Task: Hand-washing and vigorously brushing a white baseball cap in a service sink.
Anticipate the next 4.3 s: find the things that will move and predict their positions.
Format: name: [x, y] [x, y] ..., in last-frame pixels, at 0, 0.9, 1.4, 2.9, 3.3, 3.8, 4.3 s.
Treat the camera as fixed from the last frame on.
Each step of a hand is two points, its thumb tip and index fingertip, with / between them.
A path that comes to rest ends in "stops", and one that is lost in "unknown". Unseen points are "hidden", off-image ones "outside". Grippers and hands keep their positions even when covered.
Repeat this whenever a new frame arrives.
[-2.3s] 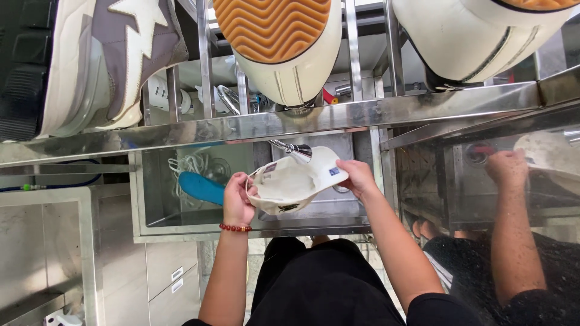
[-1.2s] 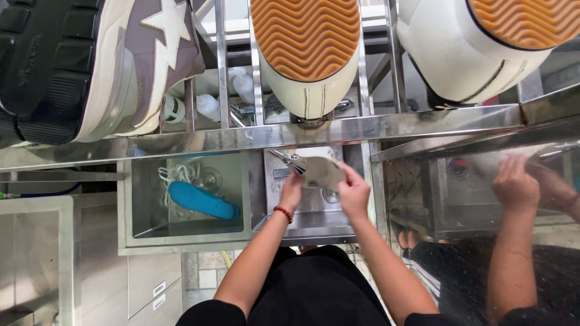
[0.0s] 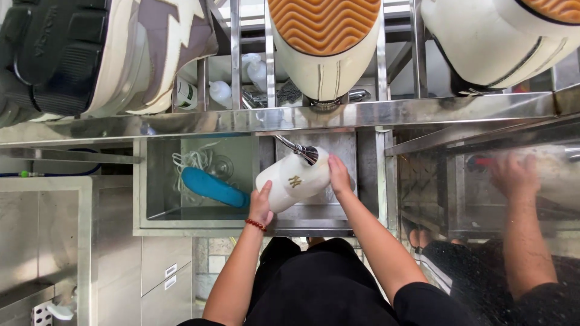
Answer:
white NY baseball cap: [294, 179] [271, 177] [250, 178] [324, 195] [303, 210] [289, 219] [295, 204]
left hand: [269, 182]/[276, 180] [262, 196]/[260, 197] [230, 191]/[229, 191] [285, 224]/[281, 206] [277, 223]/[277, 214] [263, 222]/[260, 213] [248, 236]/[246, 216]
right hand: [331, 157]/[328, 154] [269, 110]/[265, 115] [301, 91]/[290, 96] [376, 148]/[366, 154] [350, 187]/[339, 185] [352, 203]/[357, 196] [490, 303]/[465, 288]

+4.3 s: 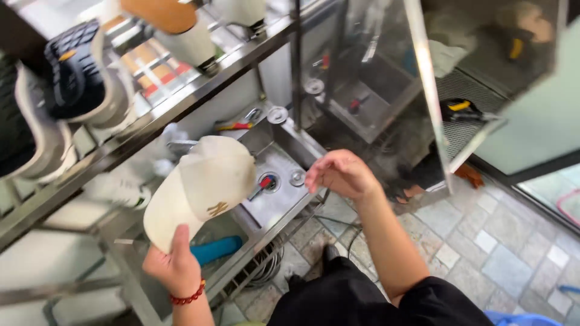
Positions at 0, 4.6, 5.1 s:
white NY baseball cap: [201, 188] outside outside
left hand: [184, 222]/[177, 215] outside outside

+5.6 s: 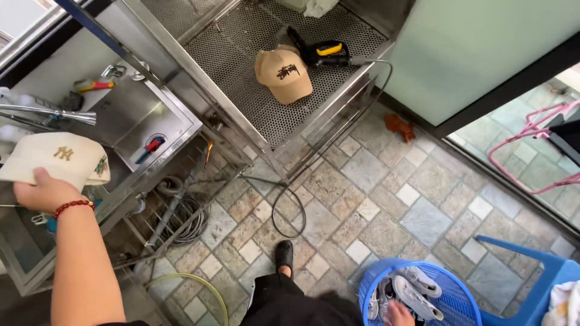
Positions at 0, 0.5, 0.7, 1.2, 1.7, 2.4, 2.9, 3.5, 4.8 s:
white NY baseball cap: [56, 159] [33, 60] [40, 5] outside outside [176, 12] [182, 40] [197, 41] [225, 74]
tan Stussy baseball cap: [284, 74] [284, 74] [284, 74] [284, 74] [218, 35] [171, 12] [173, 68] stops
black and yellow spray gun: [322, 52] [322, 52] [322, 52] [322, 52] [322, 52] [322, 52] outside outside [276, 1]
left hand: [41, 169]/[25, 156] [25, 145]/[15, 117] [54, 110]/[25, 100] [91, 30]/[59, 42] [133, 45]/[119, 53] [181, 54]/[174, 60] [196, 78]/[193, 76] [215, 76]/[211, 75] [238, 122]/[248, 132]
right hand: [390, 300]/[388, 297] [384, 193]/[384, 197] [380, 148]/[382, 157] [272, 83]/[270, 80] [244, 41]/[245, 34] outside [276, 39]/[262, 22] [291, 31]/[277, 13] [261, 72]/[261, 62]

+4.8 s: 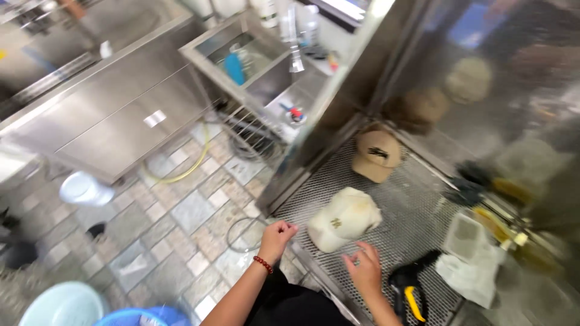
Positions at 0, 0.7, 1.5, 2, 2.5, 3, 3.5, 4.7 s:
blue and red scrub brush: [292, 112] [292, 112] [292, 112] [307, 108] [305, 114] [314, 105] [320, 98] [330, 105]
left hand: [296, 228]/[286, 237] [240, 152]/[240, 151] [243, 21]/[244, 16] [306, 13]/[304, 20] outside/[320, 2] [327, 60]/[332, 61] [318, 70]/[318, 75] outside
right hand: [343, 257]/[353, 259] [297, 104]/[301, 94] [282, 48]/[285, 46] [296, 65]/[301, 62] [311, 48]/[314, 50] [313, 58]/[320, 60] [314, 52]/[319, 53] [317, 36]/[326, 38]

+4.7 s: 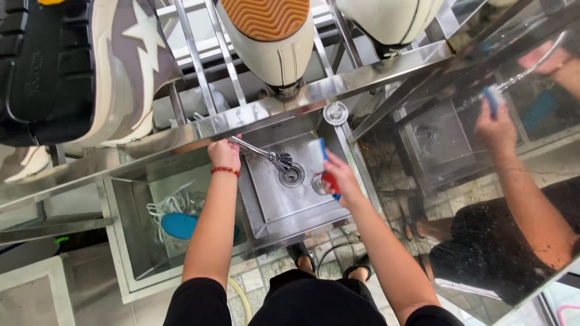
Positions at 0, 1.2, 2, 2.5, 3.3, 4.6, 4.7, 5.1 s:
white NY baseball cap: [531, 201] [531, 201] [531, 201] [510, 208] [570, 192] [535, 191] [542, 193] [555, 191]
blue and red scrub brush: [326, 168] [481, 233] [576, 222] [531, 121] [514, 126] [515, 188] [516, 178] [522, 190]
left hand: [217, 128]/[218, 125] [354, 198]/[339, 208] [495, 247]/[482, 238] [479, 247]/[472, 247] [509, 229]/[494, 215] [511, 225]/[489, 203] [514, 226]/[491, 202] [504, 221]/[487, 199]
right hand: [326, 164]/[323, 151] [481, 256]/[480, 235] outside/[576, 230] [538, 129]/[538, 119] [522, 133]/[518, 128] [529, 191]/[519, 178] [531, 194]/[520, 182] [538, 197]/[531, 184]

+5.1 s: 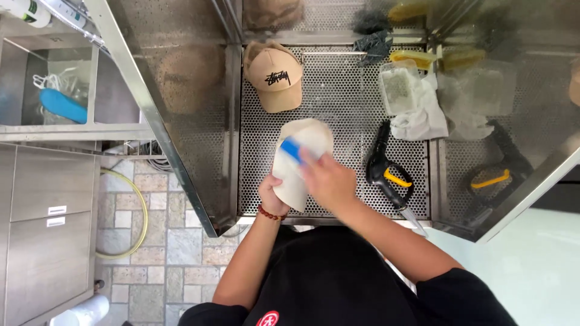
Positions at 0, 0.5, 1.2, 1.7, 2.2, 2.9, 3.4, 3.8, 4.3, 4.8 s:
white NY baseball cap: [301, 161] [296, 167] [297, 169] [306, 173] [300, 159] [300, 136] [301, 134] [302, 150] [307, 131] [329, 110]
blue and red scrub brush: [293, 151] [309, 141] [298, 150] [309, 157] [292, 167] [286, 145] [283, 168] [291, 136] [295, 175] [296, 157]
left hand: [278, 180]/[290, 155] [275, 183]/[291, 155] [279, 178]/[294, 155] [268, 175]/[297, 154] [251, 159]/[291, 142] [244, 136]/[284, 117] [239, 130]/[285, 110] [258, 137]/[290, 129] [252, 150]/[279, 133] [261, 141]/[290, 128]
right hand: [304, 165]/[307, 148] [317, 160]/[320, 142] [304, 178]/[301, 159] [322, 175]/[313, 159] [303, 185]/[296, 169] [293, 165]/[295, 147] [291, 178]/[294, 157] [293, 151]/[297, 133] [299, 187]/[301, 167] [306, 175]/[309, 157]

